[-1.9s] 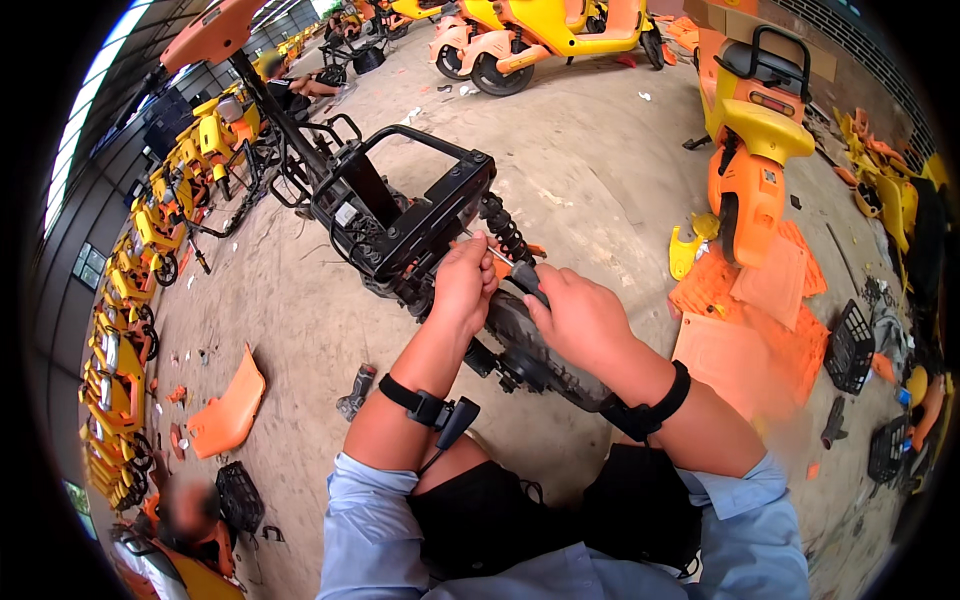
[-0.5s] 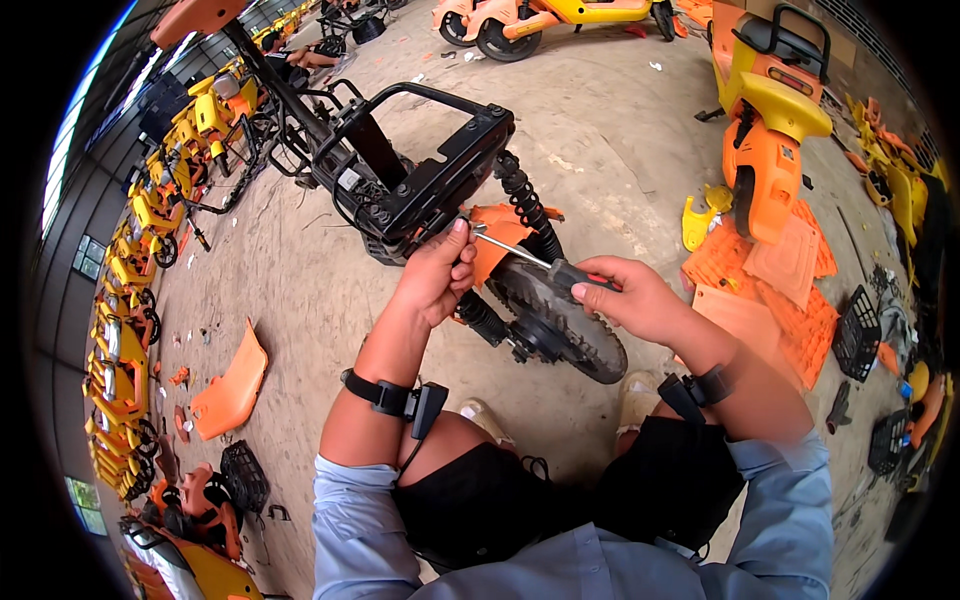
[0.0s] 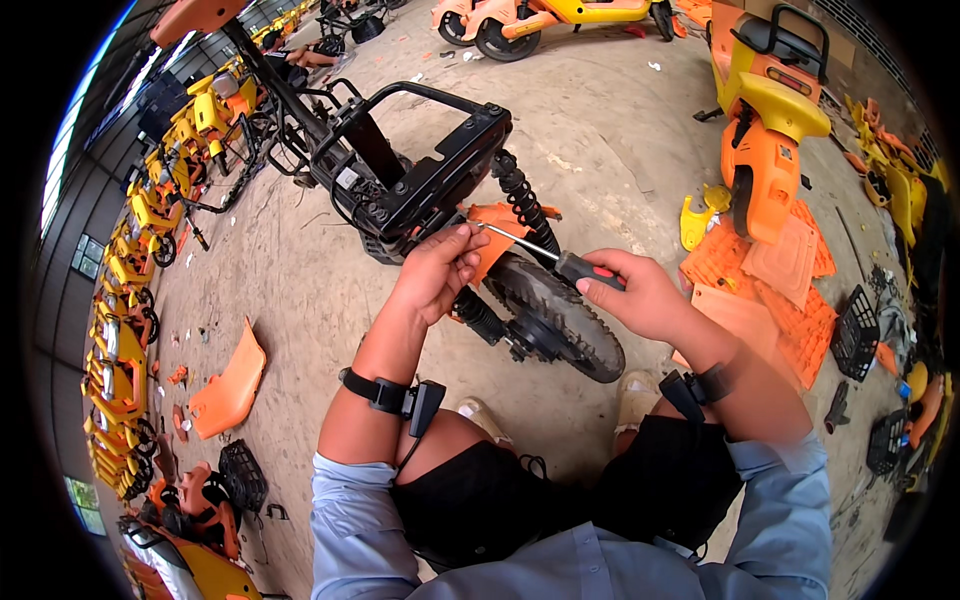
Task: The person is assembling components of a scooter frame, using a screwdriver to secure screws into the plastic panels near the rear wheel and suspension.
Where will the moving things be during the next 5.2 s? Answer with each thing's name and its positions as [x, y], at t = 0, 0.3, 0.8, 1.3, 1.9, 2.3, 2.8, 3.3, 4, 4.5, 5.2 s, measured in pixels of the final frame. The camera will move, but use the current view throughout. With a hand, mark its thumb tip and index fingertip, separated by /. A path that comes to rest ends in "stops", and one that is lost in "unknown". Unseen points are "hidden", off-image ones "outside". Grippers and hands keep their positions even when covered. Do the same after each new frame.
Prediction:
black and red screwdriver: [562, 262] [557, 267] [552, 264] [535, 268] [522, 277] [515, 273] [517, 270] [516, 267] [519, 259] stops
left hand: [461, 226]/[477, 230] [457, 219]/[473, 229] [456, 218]/[475, 225] [452, 215]/[468, 221] [451, 218]/[473, 224] [444, 220]/[466, 219] [447, 221]/[471, 214] [448, 219]/[468, 209] [451, 220]/[473, 213] [453, 218]/[473, 217] [460, 213]/[482, 218]
right hand: [581, 286]/[580, 267] [577, 294]/[577, 270] [573, 292]/[573, 268] [555, 292]/[549, 285] [539, 314]/[543, 287] [534, 314]/[538, 285] [538, 309]/[545, 272] [538, 306]/[541, 269] [548, 274]/[534, 273] [547, 297]/[548, 264] [545, 271]/[544, 262]

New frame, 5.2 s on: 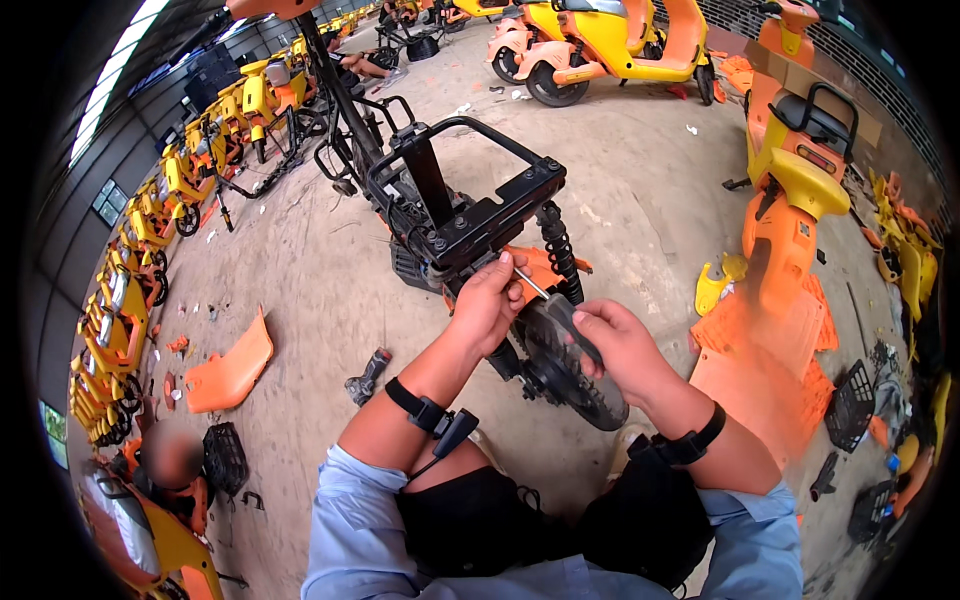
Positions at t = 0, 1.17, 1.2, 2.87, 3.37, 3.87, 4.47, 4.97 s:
right hand: [577, 321]/[576, 312] [569, 341]/[575, 321] [569, 343]/[577, 319] [572, 326]/[565, 331] [581, 319]/[563, 337] [579, 320]/[562, 333] [572, 330]/[577, 320] [577, 326]/[573, 331]

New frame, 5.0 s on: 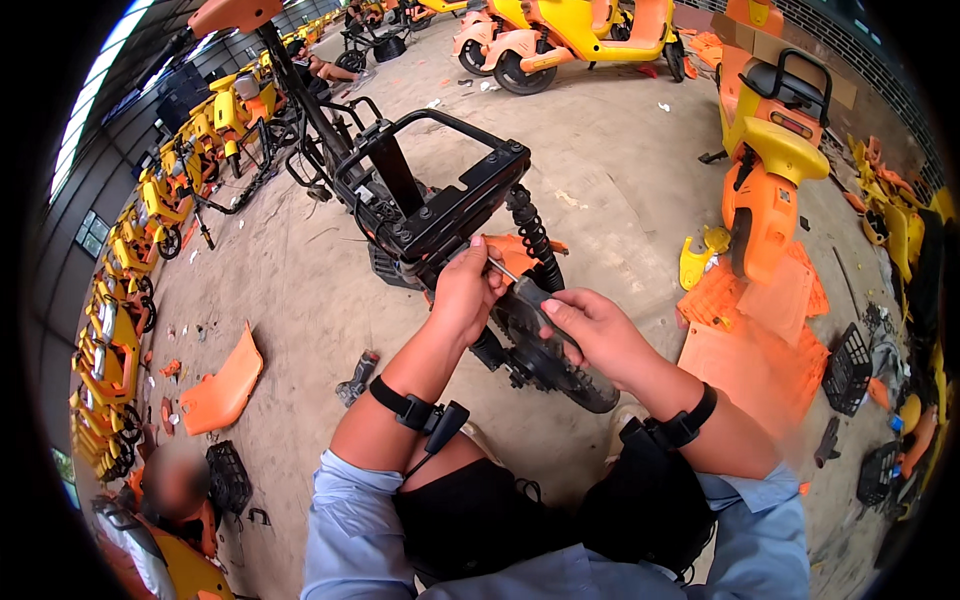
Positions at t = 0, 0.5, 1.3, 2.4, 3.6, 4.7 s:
black and red screwdriver: [523, 288] [525, 286] [517, 292] [525, 289] [524, 289] [591, 281]
left hand: [477, 235]/[497, 256] [481, 239]/[499, 260] [479, 240]/[492, 261] [485, 236]/[498, 260] [476, 235]/[497, 255] [513, 237]/[518, 245]
right hand: [552, 307]/[550, 313] [550, 306]/[549, 312] [538, 330]/[549, 316] [539, 314]/[545, 298] [527, 314]/[543, 314] [600, 307]/[605, 300]

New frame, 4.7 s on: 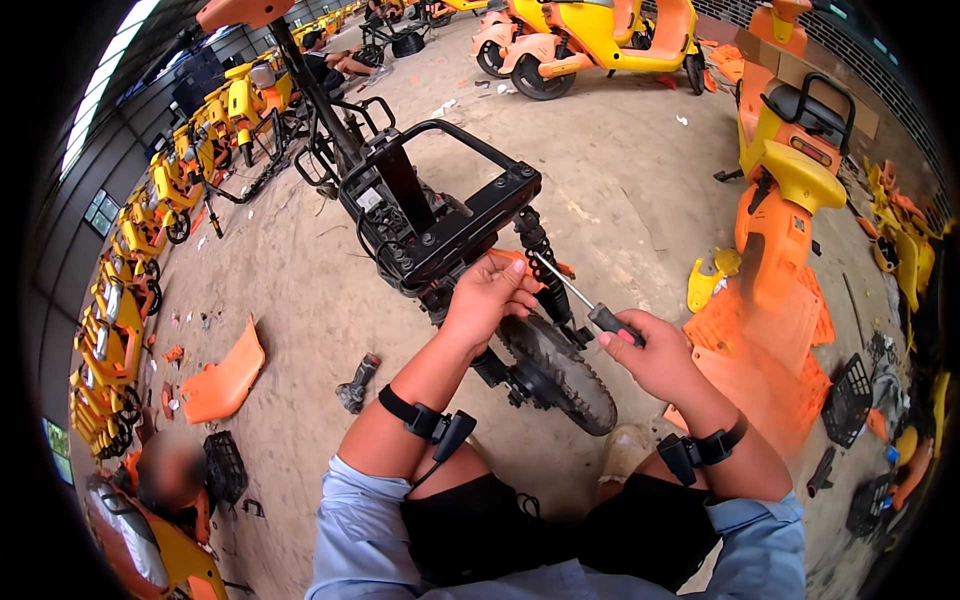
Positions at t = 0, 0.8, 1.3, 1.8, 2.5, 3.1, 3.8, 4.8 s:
black and red screwdriver: [595, 312] [578, 322] [590, 334] [595, 330] [583, 314] [578, 309] [563, 294] [558, 291]
left hand: [520, 261]/[524, 268] [503, 267]/[515, 267] [507, 287]/[516, 288] [512, 265]/[529, 265] [499, 254]/[513, 257] [499, 249]/[514, 252] [493, 242]/[505, 236] [509, 252]/[531, 245]
right hand: [602, 340]/[609, 331] [591, 351]/[597, 333] [602, 360]/[605, 336] [612, 354]/[602, 353] [605, 347]/[608, 322] [602, 345]/[609, 319] [584, 330]/[591, 305] [576, 316]/[578, 306]

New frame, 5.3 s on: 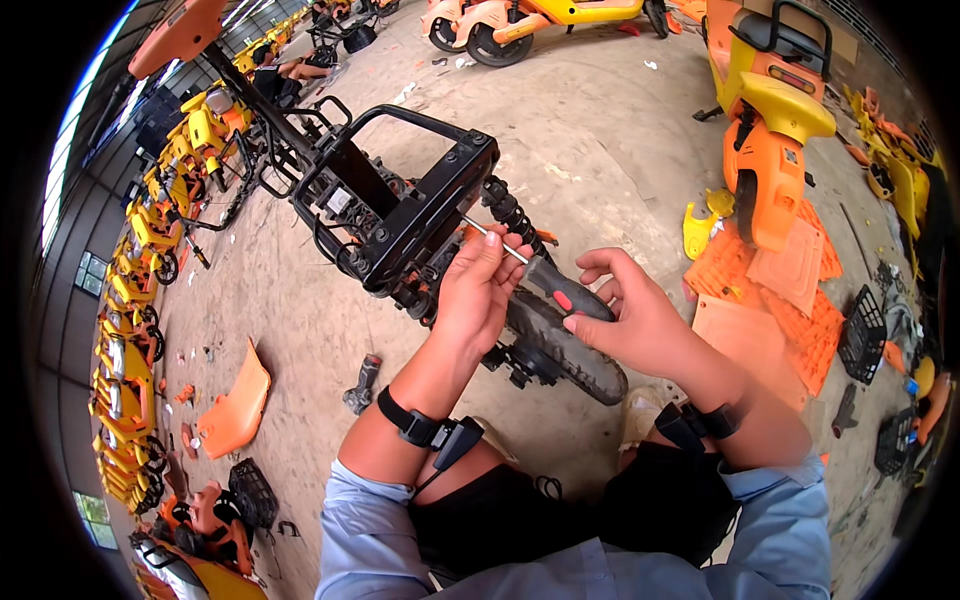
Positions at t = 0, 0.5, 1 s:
right hand: [575, 323]/[584, 270] [578, 295]/[564, 293] [581, 326]/[581, 286]

